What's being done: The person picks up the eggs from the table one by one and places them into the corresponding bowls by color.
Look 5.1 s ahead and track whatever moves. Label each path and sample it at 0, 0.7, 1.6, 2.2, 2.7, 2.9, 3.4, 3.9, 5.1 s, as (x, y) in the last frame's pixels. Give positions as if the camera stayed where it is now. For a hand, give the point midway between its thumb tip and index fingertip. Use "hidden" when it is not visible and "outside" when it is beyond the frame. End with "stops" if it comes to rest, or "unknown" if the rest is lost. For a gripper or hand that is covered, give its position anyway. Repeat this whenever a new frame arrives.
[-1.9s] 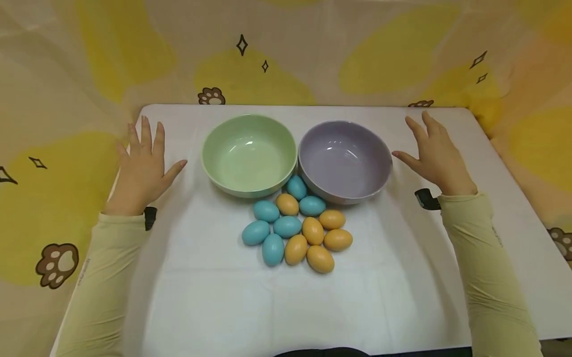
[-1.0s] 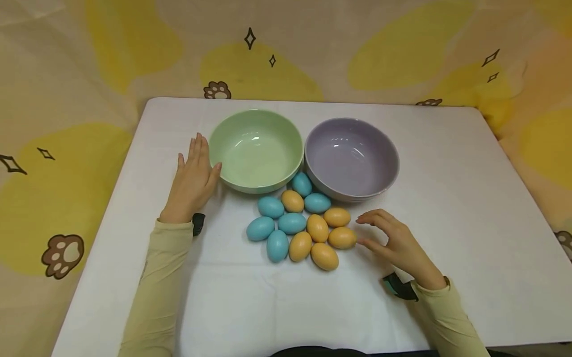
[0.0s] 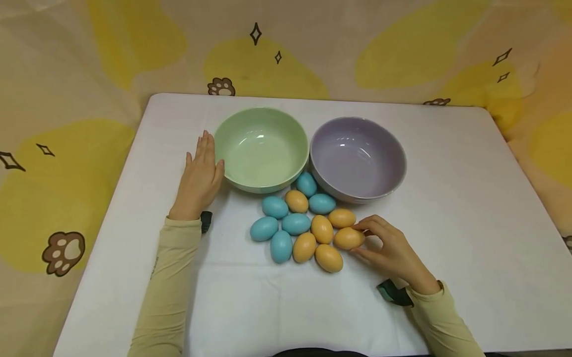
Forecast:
yellow egg: (349, 238) (334, 220) (284, 178) (269, 172) (265, 176) (265, 178) (269, 168) stops
right hand: (350, 243) (335, 222) (287, 181) (270, 172) (264, 174) (265, 174) (279, 173) (320, 199) (331, 255)

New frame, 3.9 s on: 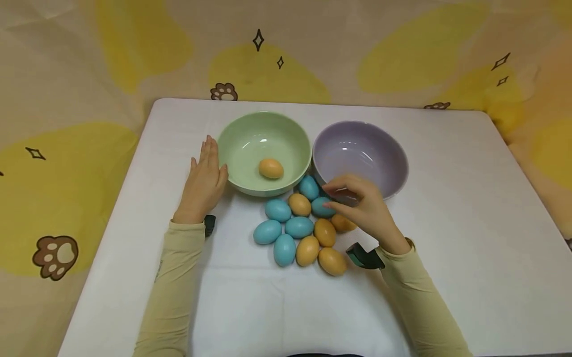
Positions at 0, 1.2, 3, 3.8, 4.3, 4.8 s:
yellow egg: (333, 262) (332, 261) hidden (289, 194) (270, 178) (263, 174)
right hand: (322, 200) (333, 257) unknown

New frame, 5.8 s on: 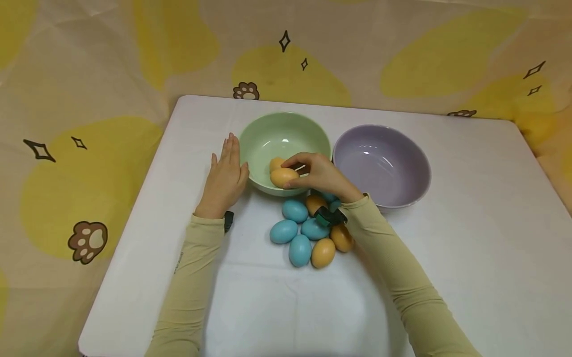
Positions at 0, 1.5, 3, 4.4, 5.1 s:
yellow egg: (284, 178) (269, 171) stops
right hand: (279, 176) (323, 185) (371, 227) (364, 227) (365, 227)

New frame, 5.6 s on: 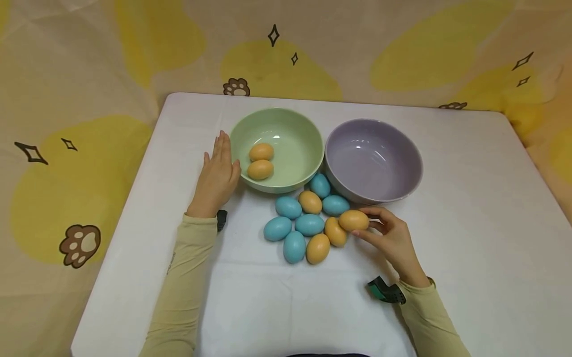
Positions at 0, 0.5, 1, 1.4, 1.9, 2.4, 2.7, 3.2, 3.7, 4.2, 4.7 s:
yellow egg: (353, 221) (336, 208) (317, 194) (301, 177) (282, 169) (274, 174) (274, 174) (274, 174) (291, 164) stops

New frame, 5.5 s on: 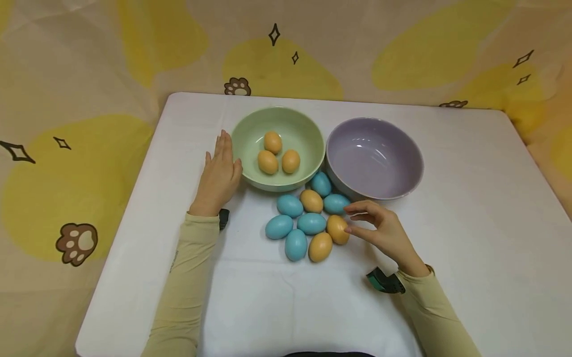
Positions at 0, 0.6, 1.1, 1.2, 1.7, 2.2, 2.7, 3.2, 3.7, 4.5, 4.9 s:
yellow egg: (338, 229) (338, 229) (337, 229) (337, 229) (338, 228) (339, 227) (340, 227) (337, 222) (318, 199) (290, 169) (285, 168)
right hand: (343, 222) (341, 230) (335, 231) (335, 231) (333, 230) (336, 229) (337, 229) (335, 223) (316, 200) (288, 168) (281, 166)

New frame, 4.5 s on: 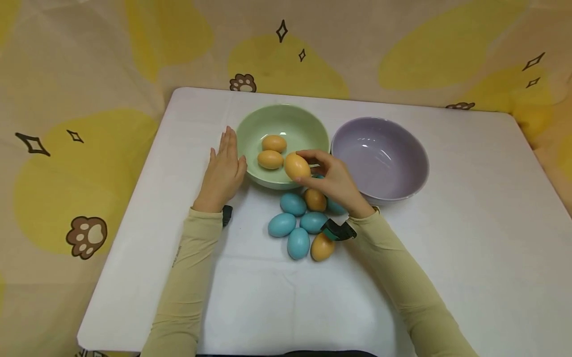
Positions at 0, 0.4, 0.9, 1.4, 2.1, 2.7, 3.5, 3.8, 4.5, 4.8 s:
yellow egg: (297, 168) (291, 166) (290, 169) (290, 168) (288, 169) (274, 164) stops
right hand: (293, 167) (286, 165) (285, 168) (285, 166) (285, 168) (290, 166) (317, 192) (325, 215) (324, 240) (323, 243)

